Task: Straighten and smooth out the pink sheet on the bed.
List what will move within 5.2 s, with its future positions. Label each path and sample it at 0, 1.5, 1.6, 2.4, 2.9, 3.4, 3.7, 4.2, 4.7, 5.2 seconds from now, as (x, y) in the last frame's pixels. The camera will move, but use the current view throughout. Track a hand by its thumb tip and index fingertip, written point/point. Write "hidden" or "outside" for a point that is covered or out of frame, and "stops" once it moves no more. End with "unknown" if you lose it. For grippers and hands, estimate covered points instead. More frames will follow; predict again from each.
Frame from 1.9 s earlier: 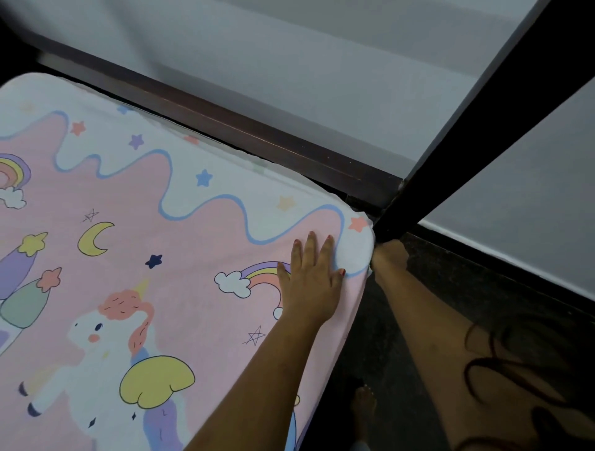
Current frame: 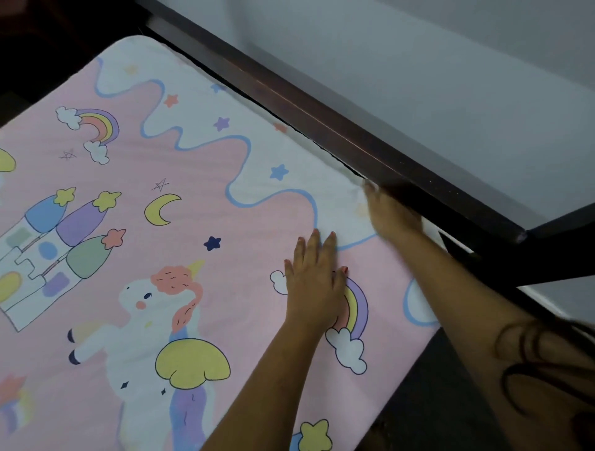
pink unicorn bed sheet: (186, 260) (126, 348) (83, 386) outside outside outside outside outside outside outside
left hand: (339, 263)/(331, 229) outside outside outside outside outside unknown
right hand: (366, 185)/(370, 205) (236, 307)/(250, 271) (133, 406)/(158, 356) outside outside outside unknown

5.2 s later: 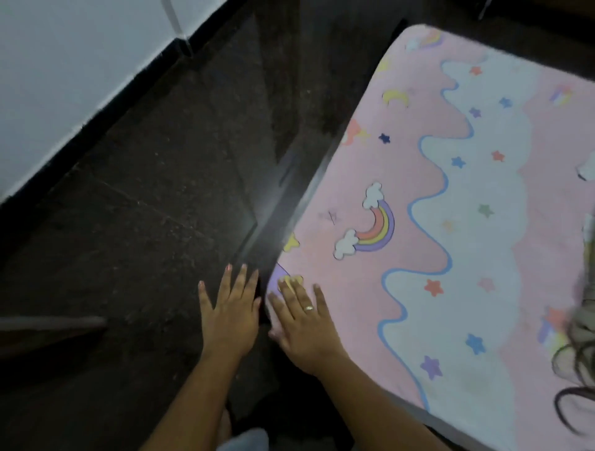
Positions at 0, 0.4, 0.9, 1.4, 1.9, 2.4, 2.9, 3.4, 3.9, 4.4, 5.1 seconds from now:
pink unicorn bed sheet: (456, 232) (555, 251) (555, 251) (555, 251) (555, 251) (555, 251) (510, 220) (509, 232) (516, 248) (521, 256) (519, 202)
left hand: (256, 301)/(251, 281) (89, 272)/(97, 220) (249, 77)/(265, 7) (323, 46)/(347, 2) (308, 67)/(345, 41) (322, 239)/(345, 237) (346, 254)/(371, 246) (347, 269)/(372, 248) (400, 337)/(438, 327) (389, 340)/(405, 332) (335, 173)/(355, 178)
right hand: (276, 332)/(279, 304) (217, 285)/(230, 237) (315, 141)/(344, 101) (344, 97)/(381, 62) (336, 103)/(380, 92) (334, 245)/(366, 267) (339, 264)/(350, 275) (335, 284)/(355, 291) (465, 395)/(490, 444) (396, 385)/(410, 421) (374, 189)/(387, 208)

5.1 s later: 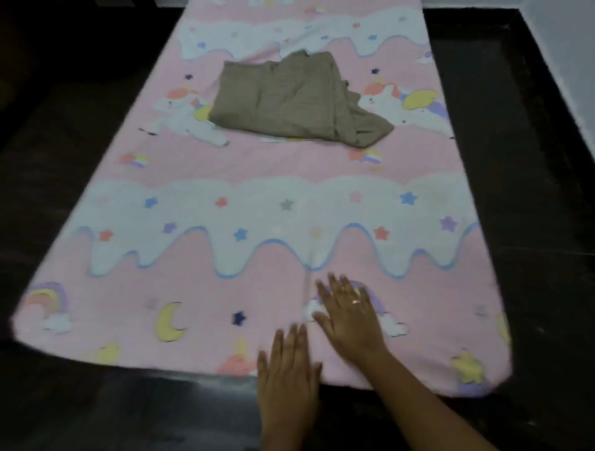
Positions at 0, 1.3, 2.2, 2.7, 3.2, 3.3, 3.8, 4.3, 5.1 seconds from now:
pink unicorn bed sheet: (288, 181) (240, 175) (139, 160) (200, 136) (224, 126) (219, 115) (228, 66) (248, 43) (282, 45)
left hand: (316, 370)/(302, 339) (36, 300)/(51, 306) (10, 303)/(29, 305) (83, 217)/(95, 217) (115, 139)/(126, 136) (119, 121)/(128, 118) (133, 78)/(143, 75) (157, 61)/(165, 55) (202, 31)/(207, 24)
right hand: (316, 312)/(322, 291) (144, 231)/(169, 225) (21, 281)/(41, 245) (83, 194)/(109, 184) (108, 146)/(122, 134) (124, 126)/(142, 119) (141, 69)/(173, 76) (180, 58)/(208, 64) (230, 46)/(249, 54)

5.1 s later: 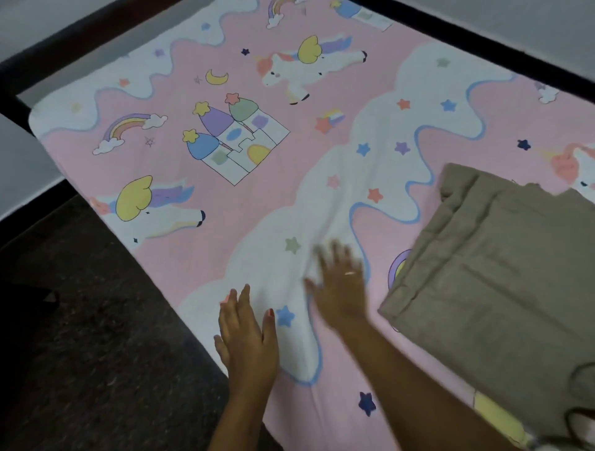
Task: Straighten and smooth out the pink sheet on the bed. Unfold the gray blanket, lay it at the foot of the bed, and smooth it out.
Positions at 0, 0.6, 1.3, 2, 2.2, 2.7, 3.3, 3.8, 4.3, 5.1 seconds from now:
pink unicorn bed sheet: (325, 195) (253, 165) (223, 117) (181, 87) (168, 69) (168, 78) (154, 73) (154, 73) (379, 239) (379, 239)
left hand: (264, 309)/(244, 285) (158, 242)/(159, 223) (103, 166)/(116, 160) (74, 110)/(82, 105) (43, 91)/(62, 92) (36, 111)/(41, 106) (10, 126)/(7, 118) (16, 107)/(26, 100) (103, 99)/(114, 93) (294, 247)/(321, 223)
right hand: (307, 276)/(320, 253) (211, 245)/(228, 228) (120, 191)/(119, 167) (86, 138)/(94, 125) (109, 106)/(126, 98) (59, 97)/(78, 90) (62, 94)/(89, 89) (61, 89)/(81, 87) (101, 117)/(108, 114) (439, 326)/(466, 374)

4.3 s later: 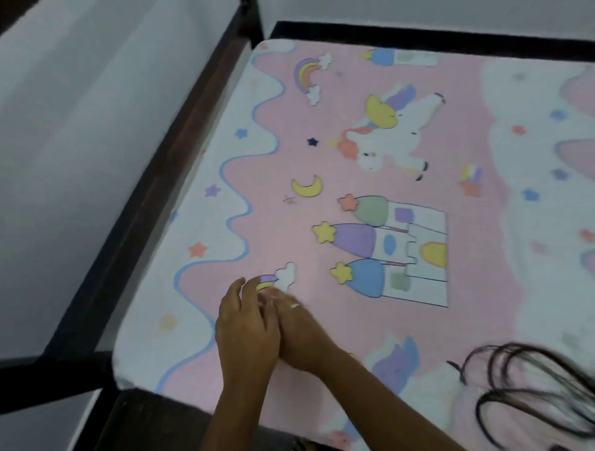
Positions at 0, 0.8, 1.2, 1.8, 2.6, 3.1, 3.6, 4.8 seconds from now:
left hand: (265, 302)/(257, 282) outside outside unknown
right hand: (262, 323)/(251, 309) outside outside unknown

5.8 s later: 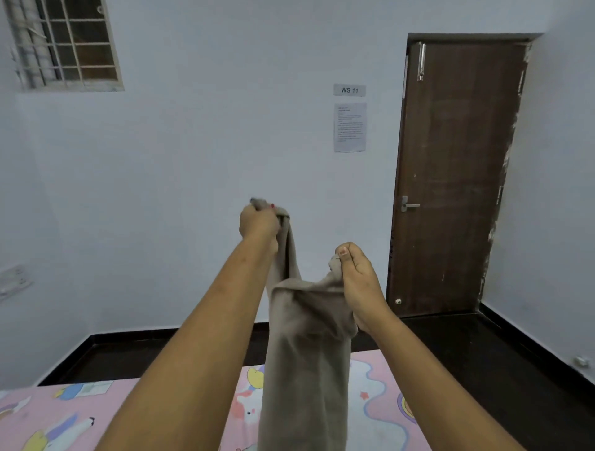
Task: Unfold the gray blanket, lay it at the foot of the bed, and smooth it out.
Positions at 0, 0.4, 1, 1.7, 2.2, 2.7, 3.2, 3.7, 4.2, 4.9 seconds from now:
gray blanket: (307, 344) (360, 363) (357, 365) (367, 342) (375, 357) (383, 359) (388, 392) outside (373, 344) (344, 349)
left hand: (269, 207)/(273, 205) (375, 260)/(358, 259) (320, 229)/(331, 233) (310, 207)/(301, 216) (312, 240)/(326, 240) (315, 239)/(322, 237) (334, 274)/(347, 271) (312, 436)/(310, 389) (311, 266)/(322, 274) (289, 345)/(295, 332)
right hand: (343, 245)/(333, 261) (354, 237)/(347, 251) (351, 364)/(356, 352) (375, 232)/(397, 244) (390, 310)/(382, 297) (430, 299)/(411, 282) (419, 327)/(389, 301) (411, 430)/(412, 430) (389, 236)/(385, 238) (447, 343)/(436, 331)

